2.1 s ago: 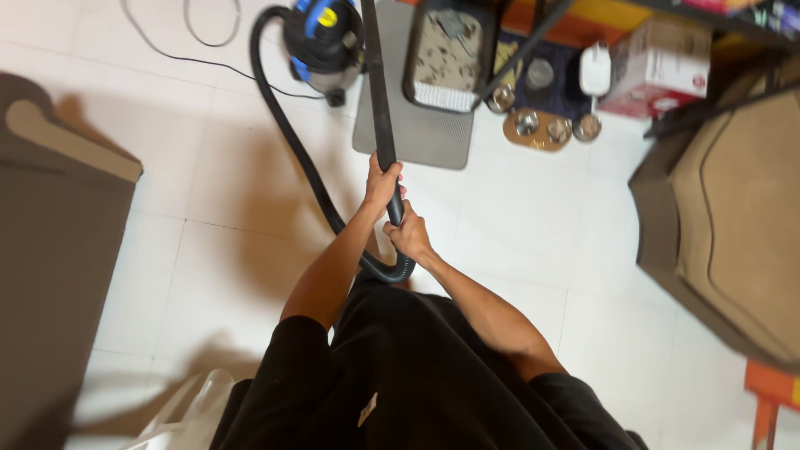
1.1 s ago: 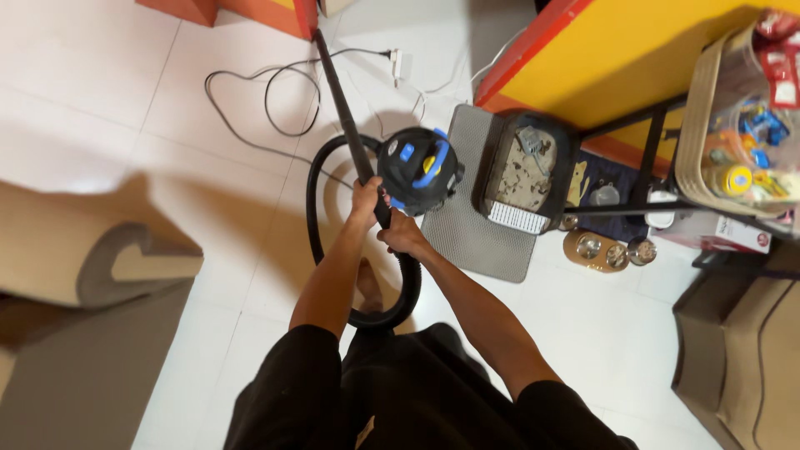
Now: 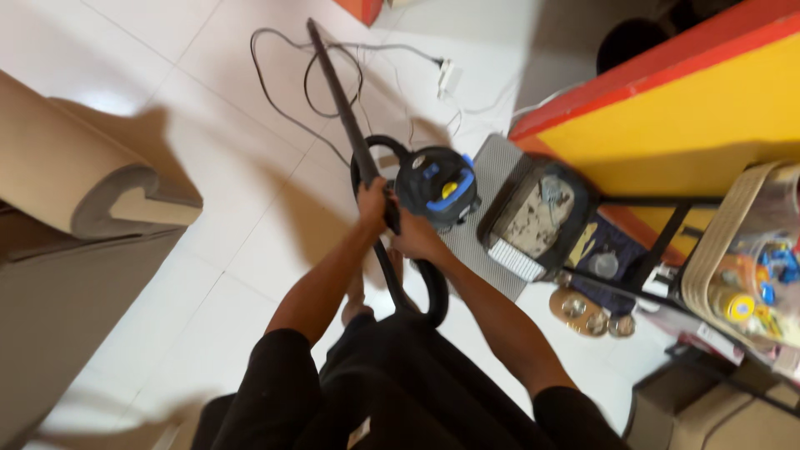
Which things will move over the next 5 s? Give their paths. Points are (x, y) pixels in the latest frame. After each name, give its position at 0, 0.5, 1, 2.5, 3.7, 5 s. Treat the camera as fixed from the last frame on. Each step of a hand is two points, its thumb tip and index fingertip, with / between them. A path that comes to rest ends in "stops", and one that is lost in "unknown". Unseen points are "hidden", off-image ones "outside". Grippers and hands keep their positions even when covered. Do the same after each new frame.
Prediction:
black vacuum wand with hose: (360, 148) (330, 140) (333, 104) (26, 10) (234, 103) (318, 366)
left hand: (383, 176)/(380, 178) (360, 158)/(356, 160) (319, 202)/(315, 196) (95, 57)/(102, 64) (280, 168)/(259, 125) (365, 373)/(362, 363)
right hand: (393, 238)/(402, 212) (368, 201)/(373, 181) (361, 154)/(365, 137) (111, 19)/(104, 10) (303, 188)/(301, 172) (407, 416)/(399, 392)

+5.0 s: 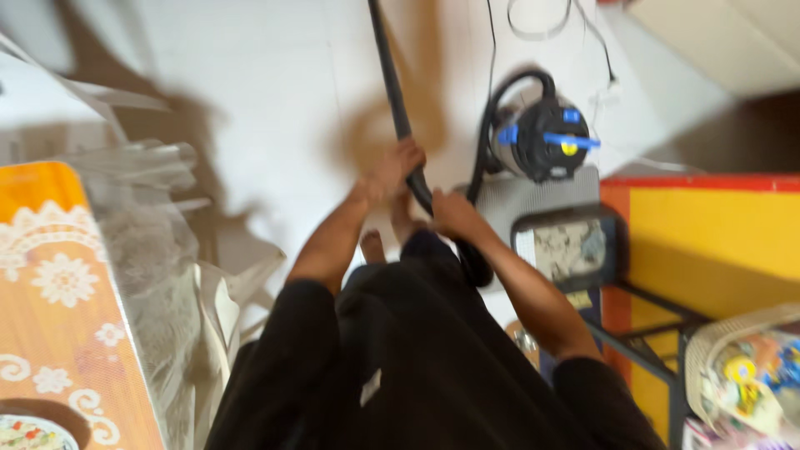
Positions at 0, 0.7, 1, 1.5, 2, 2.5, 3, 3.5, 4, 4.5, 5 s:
black vacuum wand with hose: (400, 119) (436, 149) (449, 149) (443, 129) (481, 117) (513, 150) (472, 201) (406, 296) (421, 262) (510, 147) (461, 108)
left hand: (406, 177)/(420, 161) (445, 202)/(456, 192) (474, 168)/(465, 164) (474, 145)/(470, 148) (503, 144)/(502, 149) (528, 168)/(528, 174) (497, 210)/(498, 213) (436, 270)/(439, 275) (449, 234)/(447, 241) (540, 154)/(529, 138) (500, 148)/(502, 142)
right hand: (432, 219)/(441, 198) (477, 243)/(480, 226) (513, 237)/(512, 217) (536, 207)/(526, 185) (540, 207)/(542, 188) (579, 233)/(574, 213) (554, 274)/(547, 251) (518, 305)/(498, 293) (539, 269)/(516, 254) (590, 189)/(581, 170) (578, 124)/(588, 111)

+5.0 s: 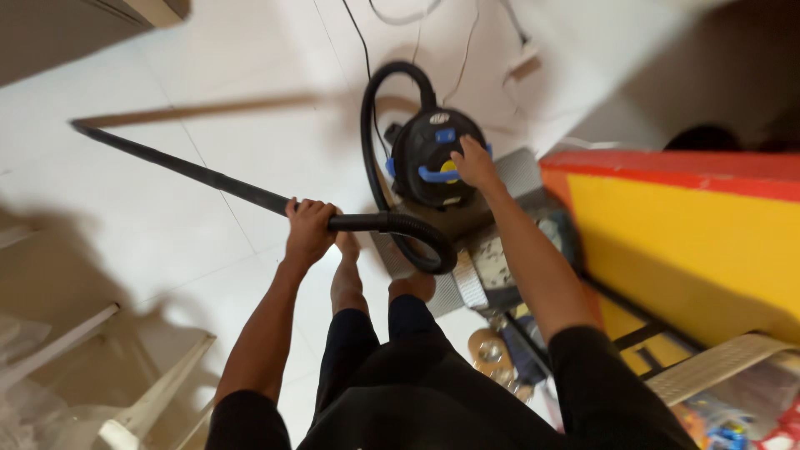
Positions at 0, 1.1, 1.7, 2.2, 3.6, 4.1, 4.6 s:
black vacuum wand with hose: (265, 200) outside outside outside outside (171, 203) (179, 20)
left hand: (337, 226)/(337, 219) (70, 245)/(9, 227) outside outside (3, 191)/(6, 155) (166, 226)/(194, 197) (244, 71)/(272, 34)
right hand: (448, 150)/(458, 128) (117, 273)/(112, 235) outside outside outside (253, 414)/(322, 432) outside

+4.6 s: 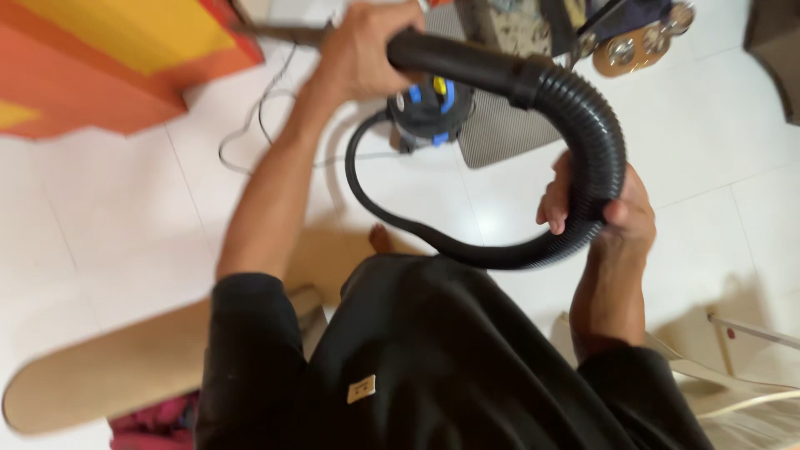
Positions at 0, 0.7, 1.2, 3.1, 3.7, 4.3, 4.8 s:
black vacuum wand with hose: (419, 53) outside outside outside outside outside outside
left hand: (419, 72)/(414, 39) outside outside outside outside outside outside
right hand: (613, 215)/(561, 164) (431, 187)/(431, 136) (325, 16)/outside unknown

